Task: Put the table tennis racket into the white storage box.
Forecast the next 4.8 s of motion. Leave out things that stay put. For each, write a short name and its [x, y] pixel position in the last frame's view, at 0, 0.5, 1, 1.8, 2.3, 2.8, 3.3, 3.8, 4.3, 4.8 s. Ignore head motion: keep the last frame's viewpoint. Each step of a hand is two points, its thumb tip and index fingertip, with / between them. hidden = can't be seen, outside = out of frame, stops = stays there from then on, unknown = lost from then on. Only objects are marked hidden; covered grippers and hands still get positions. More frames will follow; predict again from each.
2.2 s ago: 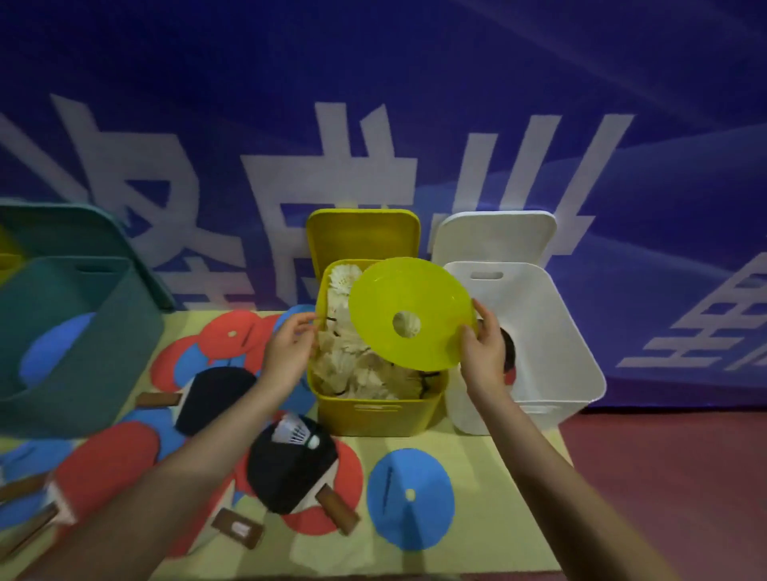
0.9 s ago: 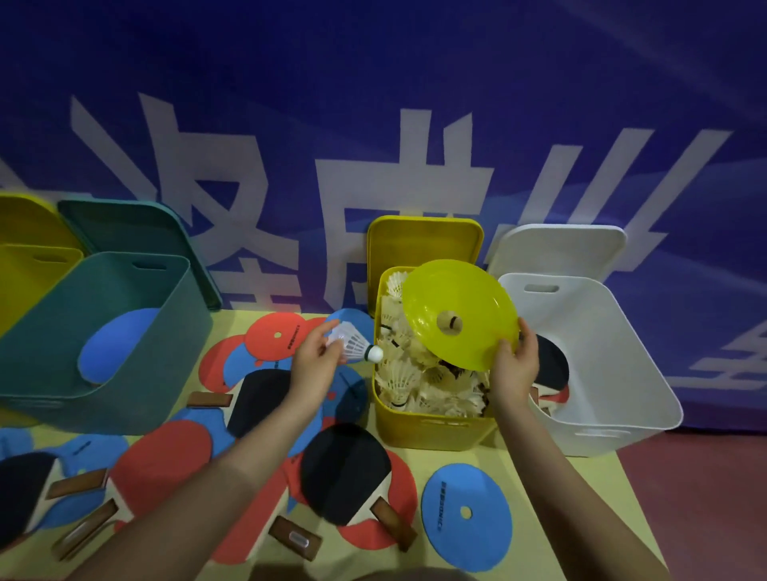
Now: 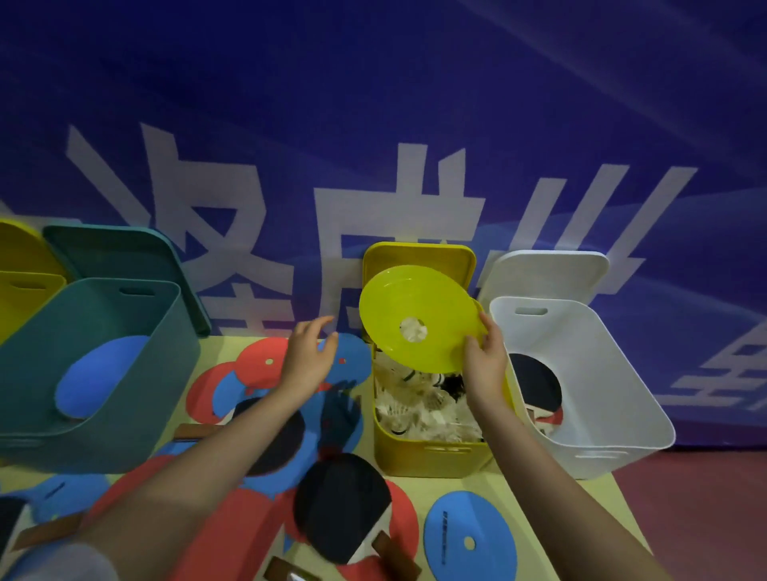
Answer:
yellow-green saucer cone: [419, 320] [229, 348] [118, 347] [104, 372] [113, 362] stops
red and black table tennis racket: [261, 436] [261, 436] [261, 436] [261, 436] [261, 436] [268, 426] [238, 410] [223, 416] [202, 427] [189, 417]
red-faced table tennis racket: [129, 489] [129, 489] [129, 489] [129, 489] [129, 489] [129, 489] [129, 489] [142, 513] [127, 514] [110, 480]
left hand: [334, 334]/[331, 319] [56, 364]/[48, 347] outside outside [83, 391]/[115, 372] [104, 492]/[121, 471] [115, 496]/[118, 482] [127, 502]/[120, 481] [122, 508]/[128, 467] [115, 463]/[125, 426]
right hand: [471, 338]/[479, 312] [258, 364]/[265, 338] [129, 346]/[142, 319] [90, 350]/[99, 323] [256, 403]/[266, 389] [187, 444]/[193, 420] [204, 387]/[212, 372] [254, 454]/[258, 445] [224, 445]/[233, 447] [238, 425]/[257, 419]

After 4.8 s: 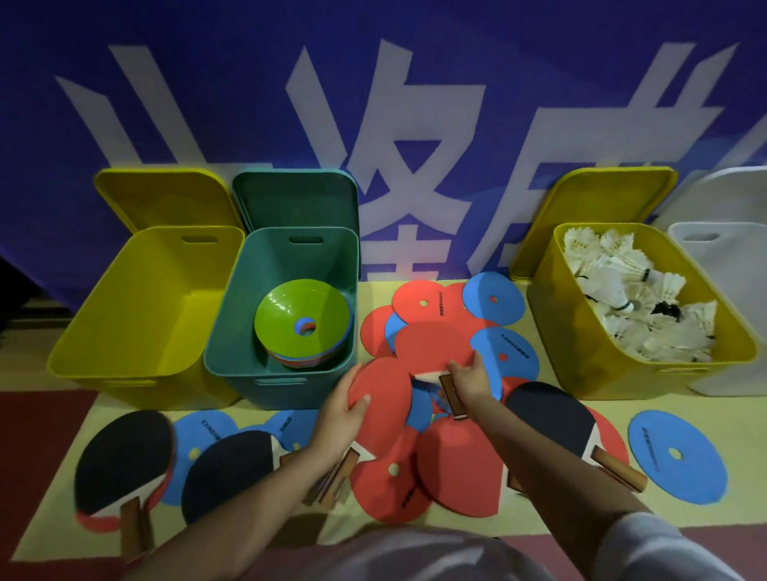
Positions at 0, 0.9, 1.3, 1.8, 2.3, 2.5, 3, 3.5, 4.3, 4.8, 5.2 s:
red and black table tennis racket: [434, 352] outside outside outside outside outside outside hidden hidden hidden hidden
red-faced table tennis racket: [376, 410] [608, 289] [687, 267] [687, 261] [758, 258] [764, 272] [714, 295] [672, 303] [733, 300] stops
red-faced table tennis racket: [464, 466] [464, 466] [464, 466] [464, 466] [464, 466] [464, 466] [464, 466] [464, 466] [464, 466] [494, 464] [503, 467]
left hand: [367, 395]/[360, 363] [586, 262]/[575, 234] [664, 248]/[652, 224] [669, 237]/[656, 218] [738, 229]/[722, 214] [676, 223]/[675, 206] [584, 273]/[569, 262] [575, 274]/[564, 258] [479, 368]/[473, 357] [445, 450]/[420, 439] [462, 457]/[435, 433]
right hand: [449, 360]/[462, 354] [755, 275]/outside [763, 297]/[762, 289] [722, 313]/[734, 311] outside outside [741, 281]/[744, 267] [693, 295]/[694, 282] [615, 290]/[605, 287] [557, 427]/[575, 400] [551, 430]/[575, 400]

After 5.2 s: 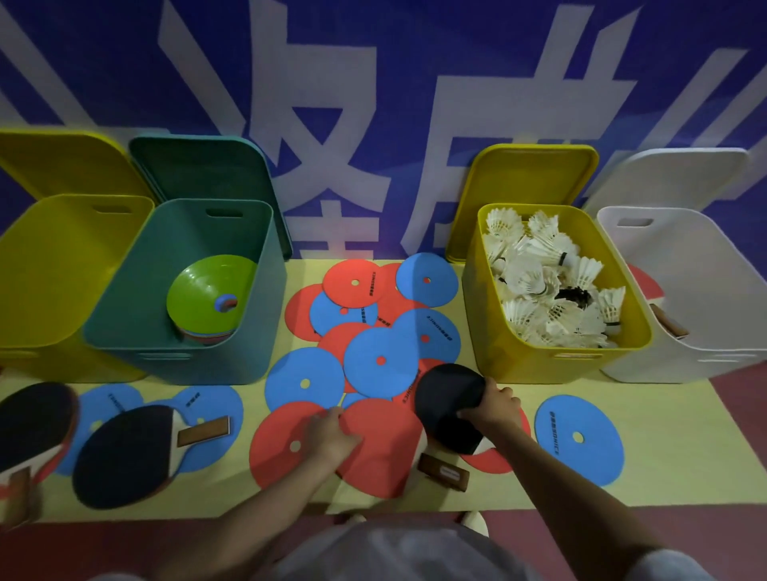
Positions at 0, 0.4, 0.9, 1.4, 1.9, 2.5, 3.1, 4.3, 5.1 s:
black-faced table tennis racket: [453, 409] [452, 408] [453, 408] [456, 407] [478, 363] [689, 268] [677, 263] hidden hidden
red-faced table tennis racket: [382, 447] [381, 447] [386, 449] [383, 440] [390, 352] [571, 276] [622, 271] [639, 272] [648, 282]
left hand: [362, 436]/[343, 413] [364, 447]/[336, 410] [365, 449]/[333, 419] [363, 426]/[348, 396] [360, 308]/[358, 292] [530, 232]/[531, 213] [584, 234]/[576, 219] [629, 269]/[607, 242] [577, 249]/[575, 233]
right hand: [456, 412]/[487, 383] [457, 411]/[488, 381] [458, 412]/[489, 384] [474, 391]/[486, 368] [510, 349]/[517, 325] [735, 266]/[746, 242] [701, 243]/[693, 232] [657, 280]/[661, 277] [638, 253]/[633, 230]

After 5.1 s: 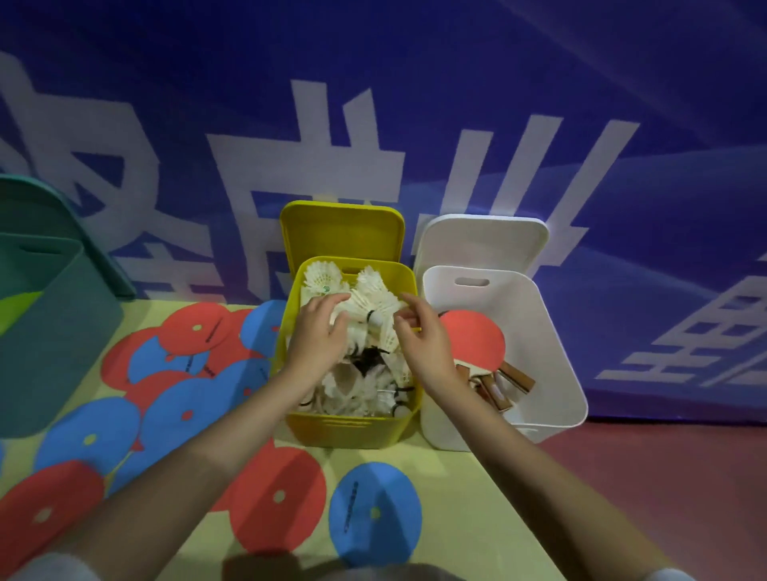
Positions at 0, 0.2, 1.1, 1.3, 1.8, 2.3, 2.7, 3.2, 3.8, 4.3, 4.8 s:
flat red disc: [43, 515] [43, 515] [43, 515] [41, 520] [35, 524] outside outside outside outside outside outside
flat blue disc: [187, 416] [187, 416] [187, 416] [184, 417] [174, 426] [159, 405] [90, 324] outside outside outside outside
left hand: [343, 310]/[349, 293] [251, 319]/[266, 302] [45, 465]/[49, 446] [44, 511]/[29, 466] [39, 518]/[23, 471] outside/[0, 445] outside outside outside outside outside
right hand: [398, 317]/[399, 293] [313, 320]/[307, 299] [166, 419]/[196, 398] [169, 431]/[223, 394] [183, 420]/[201, 415] [172, 398]/[202, 374] [112, 328]/[136, 305] outside outside/[3, 301] outside/[15, 298] outside

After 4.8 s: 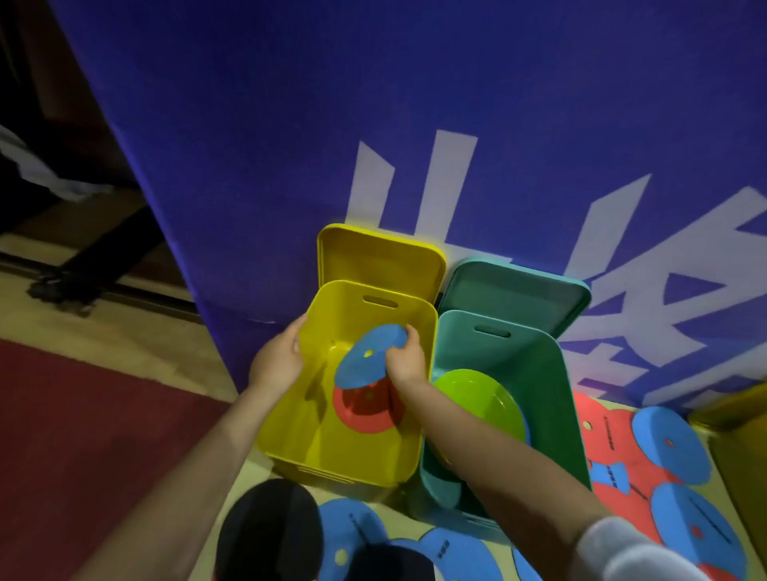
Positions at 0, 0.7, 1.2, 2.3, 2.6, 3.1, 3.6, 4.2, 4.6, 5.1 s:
black-faced table tennis racket: [392, 564] [392, 564] [392, 564] outside outside outside outside outside outside outside
black-faced table tennis racket: [271, 533] [271, 533] [271, 533] [270, 547] outside outside outside outside outside outside
flat blue disc: [370, 356] [358, 393] [359, 396] [359, 396] [359, 396] [359, 396] hidden hidden hidden hidden
left hand: [296, 338]/[303, 313] [294, 341]/[301, 312] [267, 367]/[275, 353] [262, 558]/[209, 512] [283, 574]/[273, 529] outside/[405, 567] outside outside outside outside
right hand: [391, 352]/[406, 326] [364, 378]/[385, 362] [371, 415]/[356, 398] outside/[416, 539] outside/[422, 566] outside outside outside outside outside

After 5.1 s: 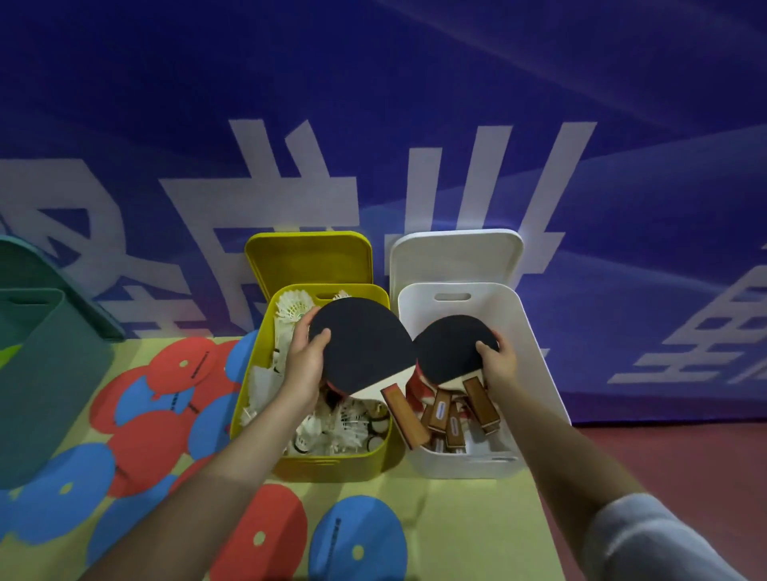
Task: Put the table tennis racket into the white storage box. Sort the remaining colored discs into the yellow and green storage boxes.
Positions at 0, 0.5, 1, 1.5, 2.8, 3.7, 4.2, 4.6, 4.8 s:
black-faced table tennis racket: [457, 353] [455, 360] [432, 369] [432, 369] hidden hidden hidden hidden hidden
black-faced table tennis racket: [363, 350] [412, 327] [440, 327] [449, 345] [444, 357] stops
flat red disc: [195, 482] [195, 482] [195, 482] [195, 482] [195, 482] [205, 502] [201, 503] [138, 470] [71, 416]
flat red disc: [259, 538] [259, 538] [259, 538] [259, 538] [259, 538] [256, 545] [258, 554] [207, 528] [151, 459]
left hand: [327, 329]/[323, 306] [383, 306]/[380, 285] [406, 301]/[404, 285] [397, 341]/[390, 315] [236, 334]/[250, 313] [180, 507]/[189, 484] [184, 489]/[185, 453] [111, 457]/[118, 424] [35, 401]/[40, 366]
right hand: [477, 342]/[483, 331] [464, 353]/[480, 355] [469, 326]/[462, 310] [479, 338]/[471, 324] [291, 343]/[274, 336] [230, 552]/[266, 476] [236, 561]/[272, 515] [217, 492]/[228, 468] [178, 445]/[182, 427]

